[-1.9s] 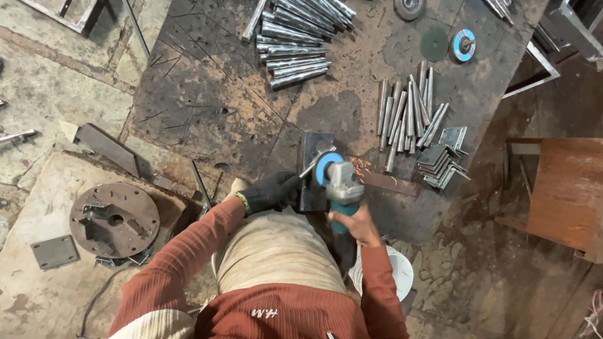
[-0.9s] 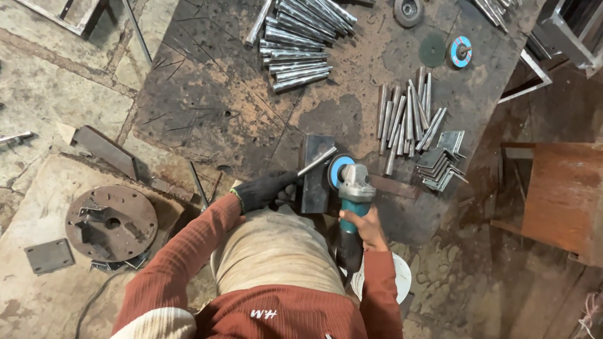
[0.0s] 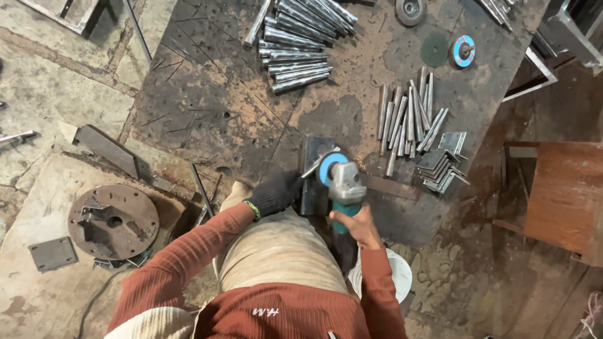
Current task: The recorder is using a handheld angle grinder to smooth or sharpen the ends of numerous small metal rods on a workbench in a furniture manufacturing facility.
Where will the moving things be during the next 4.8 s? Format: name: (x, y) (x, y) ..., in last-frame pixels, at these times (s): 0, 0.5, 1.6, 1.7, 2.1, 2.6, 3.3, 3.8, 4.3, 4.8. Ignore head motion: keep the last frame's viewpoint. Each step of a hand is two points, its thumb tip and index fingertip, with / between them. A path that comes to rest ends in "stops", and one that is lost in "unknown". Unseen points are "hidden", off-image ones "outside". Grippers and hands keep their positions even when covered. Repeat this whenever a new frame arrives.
right hand: (333, 214)/(338, 202) (331, 214)/(336, 200) (334, 210)/(336, 200) (332, 219)/(333, 208) (338, 226)/(339, 214) (334, 216)/(336, 207) (331, 212)/(334, 199) (331, 208)/(333, 199) (333, 211)/(336, 198) (334, 206)/(337, 193)

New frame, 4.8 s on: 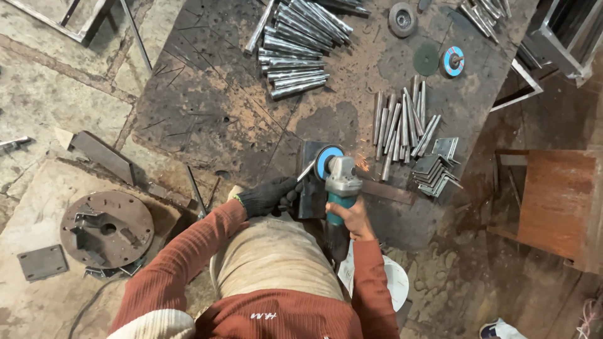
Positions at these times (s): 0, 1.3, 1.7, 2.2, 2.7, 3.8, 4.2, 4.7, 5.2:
teal angle grinder with blue disc: (341, 195) (336, 202) (350, 201) (356, 195) (347, 192) (334, 192) (347, 185) (373, 191) (360, 197)
left hand: (297, 180)/(297, 193) (295, 181)/(295, 191) (295, 177)/(297, 189) (295, 179)/(297, 193) (295, 180)/(296, 192) (298, 181)/(295, 182) (297, 181)/(297, 188) (295, 177)/(296, 189) (291, 174)/(293, 174)
right hand: (329, 208)/(332, 196) (328, 213)/(330, 199) (337, 214)/(341, 205) (342, 207)/(346, 198) (335, 206)/(342, 191) (324, 204)/(335, 178) (332, 200)/(341, 182) (356, 201)/(364, 192) (346, 209)/(353, 202)

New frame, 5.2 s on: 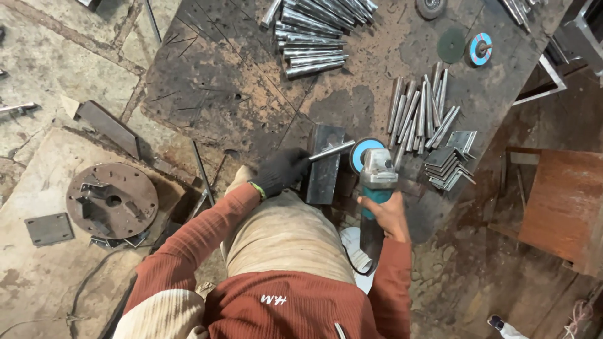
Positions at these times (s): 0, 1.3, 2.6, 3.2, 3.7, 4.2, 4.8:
teal angle grinder with blue disc: (377, 188) (367, 169) (370, 164) (364, 165) (369, 162) stops
right hand: (362, 200)/(368, 193) (351, 185)/(367, 164) (351, 181)/(369, 160) (348, 183)/(362, 164) (350, 178)/(367, 160) stops

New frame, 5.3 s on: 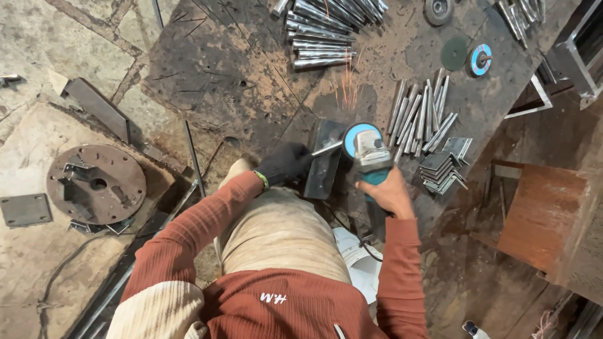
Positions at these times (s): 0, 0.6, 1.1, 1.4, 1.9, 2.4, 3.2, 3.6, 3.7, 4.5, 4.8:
teal angle grinder with blue disc: (374, 169) (373, 166) (374, 172) (386, 183) (376, 181) (354, 175) (361, 171) (366, 170) (363, 171) (373, 193) (370, 193)
small steel rod: (330, 148) (328, 148) (328, 147) (330, 142) (328, 147) (318, 151) (321, 152) (327, 148) (326, 149) (331, 140) (329, 140)
right hand: (356, 186)/(374, 164) (355, 182)/(367, 161) (358, 188)/(372, 169) (371, 192)/(380, 182) (360, 193)/(368, 184) (341, 189)/(356, 165) (344, 186)/(365, 165) (347, 185)/(369, 163) (346, 185)/(367, 163) (357, 201)/(365, 194) (355, 203)/(362, 197)

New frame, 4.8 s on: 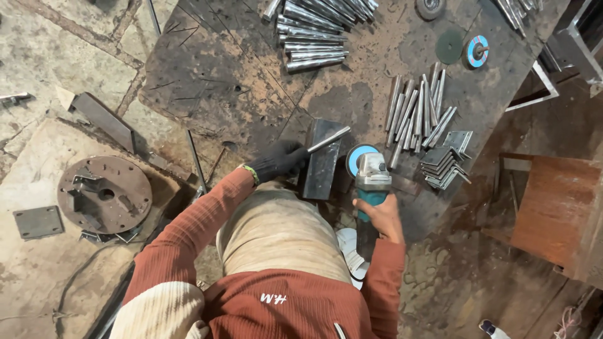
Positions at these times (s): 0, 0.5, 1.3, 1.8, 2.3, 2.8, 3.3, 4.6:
teal angle grinder with blue disc: (371, 191) (374, 183) (351, 179) (365, 166) (386, 179) (348, 205) (343, 206) (347, 211)
small steel rod: (328, 140) (325, 144) (316, 154) (323, 151) (327, 152) (326, 157) stops
right hand: (357, 202)/(363, 196) (358, 194)/(364, 183) (341, 193)/(351, 170) (350, 182)/(359, 169) (366, 190)/(377, 180) (334, 217)/(343, 197) (328, 217)/(343, 194) (332, 224)/(345, 200)

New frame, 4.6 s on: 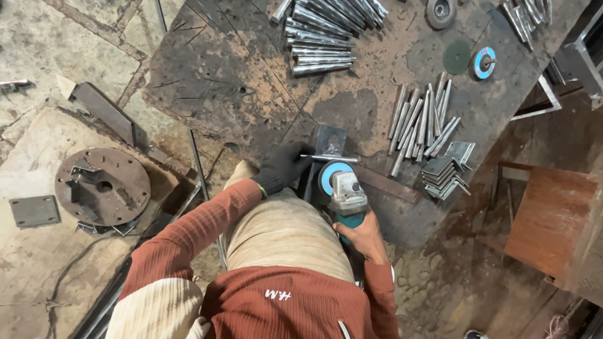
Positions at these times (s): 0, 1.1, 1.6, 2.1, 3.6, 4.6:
small steel rod: (331, 158) (333, 155) (334, 150) (338, 147) (330, 152) (327, 151)
left hand: (310, 159)/(311, 151) (310, 159)/(312, 152) (311, 152)/(306, 156) (314, 147)/(312, 148) (309, 152)/(309, 152) (309, 156)/(309, 153)

